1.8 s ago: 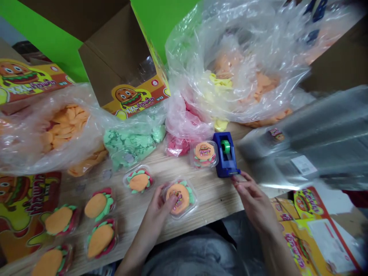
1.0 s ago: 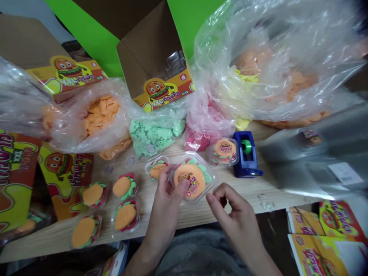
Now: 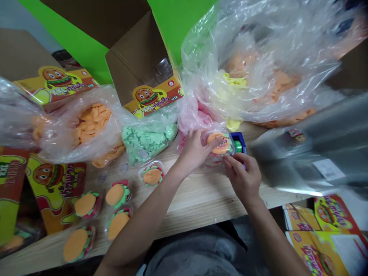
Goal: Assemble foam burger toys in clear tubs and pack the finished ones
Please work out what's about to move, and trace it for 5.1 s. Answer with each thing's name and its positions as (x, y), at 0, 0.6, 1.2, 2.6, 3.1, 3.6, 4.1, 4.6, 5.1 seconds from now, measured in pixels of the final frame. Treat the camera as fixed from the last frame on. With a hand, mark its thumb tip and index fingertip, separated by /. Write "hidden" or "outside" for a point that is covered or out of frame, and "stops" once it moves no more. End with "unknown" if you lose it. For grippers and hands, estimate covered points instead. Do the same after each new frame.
foam burger in clear tub: (152, 176) (152, 176) (165, 187) (161, 203) (172, 219) (182, 226) (180, 239) (193, 263) (188, 251)
left hand: (220, 139)/(209, 130) (136, 157)/(128, 149) (151, 176)/(148, 174) (130, 233)/(123, 195) (136, 220)/(153, 205) (166, 223)/(175, 224) (172, 222)/(176, 226) (186, 237)/(195, 246) (181, 227)/(182, 235)
right hand: (228, 160)/(223, 155) (175, 187)/(173, 180) (173, 192)/(173, 183) (186, 208)/(178, 185) (193, 215)/(188, 202) (191, 221)/(185, 221) (194, 239)/(189, 239) (204, 258)/(197, 244) (202, 241)/(197, 240)

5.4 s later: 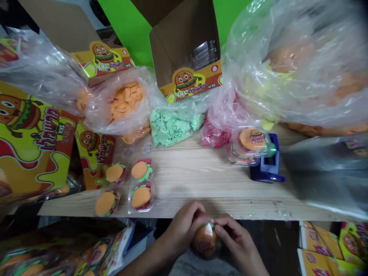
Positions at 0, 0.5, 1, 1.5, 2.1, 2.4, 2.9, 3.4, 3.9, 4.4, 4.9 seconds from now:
foam burger in clear tub: (206, 238) (203, 239) (205, 226) (210, 240) (209, 195) (209, 192) (199, 182) (199, 180) (199, 186) (198, 165) (208, 155)
left hand: (206, 219)/(204, 221) (199, 216)/(202, 226) (197, 212)/(201, 216) (202, 220)/(198, 229) (209, 198)/(202, 182) (208, 194)/(202, 179) (195, 175)/(191, 167) (192, 178)/(189, 167) (191, 178)/(200, 180) (155, 151)/(154, 143) (145, 144)/(147, 139)
right hand: (217, 227)/(214, 230) (213, 230)/(206, 226) (217, 220)/(211, 218) (218, 222)/(217, 233) (286, 180)/(282, 172) (284, 175)/(274, 176) (269, 201)/(267, 208) (218, 194)/(225, 208) (209, 199)/(219, 196) (212, 180)/(204, 177) (155, 193)/(155, 194)

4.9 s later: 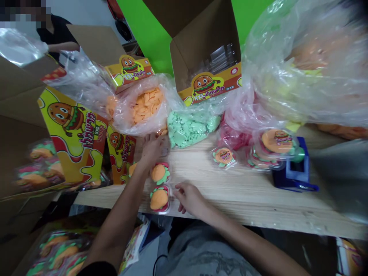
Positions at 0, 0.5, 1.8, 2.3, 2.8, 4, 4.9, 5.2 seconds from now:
foam burger in clear tub: (159, 199) (156, 201) (216, 225) (216, 229) (208, 186) (207, 189) (209, 237) (209, 236)
left hand: (164, 144)/(165, 139) (163, 140)/(167, 139) (213, 246)/(212, 202) (208, 240)/(212, 207) (203, 194)/(202, 171) (195, 186)/(199, 179) (200, 218)/(203, 224) (208, 220)/(209, 223)
right hand: (174, 191)/(172, 192) (165, 191)/(165, 193) (233, 220)/(224, 219) (237, 242)/(225, 208) (225, 199)/(217, 185) (218, 196)/(215, 189) (219, 221)/(216, 226) (218, 239)/(214, 235)

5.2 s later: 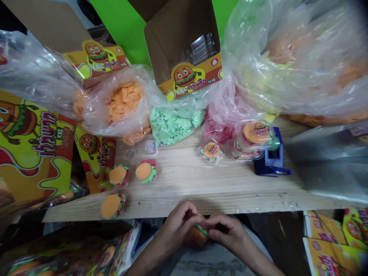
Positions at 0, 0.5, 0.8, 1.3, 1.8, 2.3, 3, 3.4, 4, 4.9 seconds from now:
foam burger in clear tub: (198, 232) (204, 229) (208, 237) (209, 233) (210, 210) (206, 234) (207, 190) (203, 184) (207, 176) (205, 186)
left hand: (197, 218)/(198, 219) (196, 211)/(197, 216) (205, 218)/(211, 227) (201, 216)/(205, 223) (193, 204)/(194, 199) (200, 212)/(205, 222) (205, 195)/(196, 175) (202, 183)/(194, 171) (200, 176)/(194, 163) (197, 182)/(207, 179)
right hand: (208, 234)/(204, 231) (218, 230)/(215, 226) (217, 226)/(213, 233) (219, 227)/(214, 224) (229, 207)/(223, 203) (215, 221)/(210, 224) (286, 163)/(280, 167) (283, 183)/(280, 187) (255, 224)/(259, 233) (217, 197)/(221, 189)

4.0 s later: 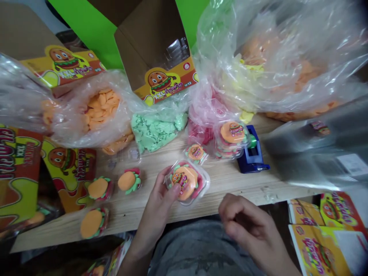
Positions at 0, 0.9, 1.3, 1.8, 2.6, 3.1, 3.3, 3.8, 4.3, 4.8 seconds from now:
foam burger in clear tub: (186, 182) (185, 192) (196, 153) (196, 146) stops
foam burger in clear tub: (129, 181) (129, 181) (129, 181) (129, 181) (180, 187) (178, 186) (177, 187) (179, 187) (179, 185) (177, 183)
left hand: (178, 182)/(174, 168) (178, 188)/(189, 184) (192, 151)/(191, 148) (132, 147)/(133, 145) (170, 190)/(172, 176) (178, 198)/(181, 193) (177, 200)/(182, 195) (170, 205)/(167, 192) (179, 202)/(164, 187) (169, 193)/(166, 190)
right hand: (228, 227)/(233, 235) (197, 201)/(201, 193) (205, 171)/(202, 177) (203, 176)/(195, 170) (187, 197)/(187, 181) (187, 192)/(185, 183) (191, 191)/(184, 186) (190, 186)/(187, 188) (188, 186)/(185, 191) (184, 187)/(187, 191)

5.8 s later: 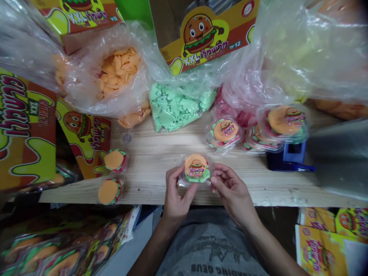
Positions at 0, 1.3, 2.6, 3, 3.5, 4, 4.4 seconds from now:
foam burger in clear tub: (197, 169) (216, 222) (221, 234) (215, 226) (208, 203) (215, 186) (216, 190)
left hand: (192, 182)/(184, 167) (191, 231)/(199, 207) (204, 239)/(212, 217) (191, 206)/(201, 202) (192, 183)/(192, 185) (191, 189)/(193, 164) (206, 215)/(199, 172)
right hand: (214, 178)/(216, 167) (251, 227)/(238, 204) (253, 222)/(240, 214) (235, 205)/(226, 199) (227, 187)/(219, 181) (234, 170)/(226, 167) (238, 169)/(229, 165)

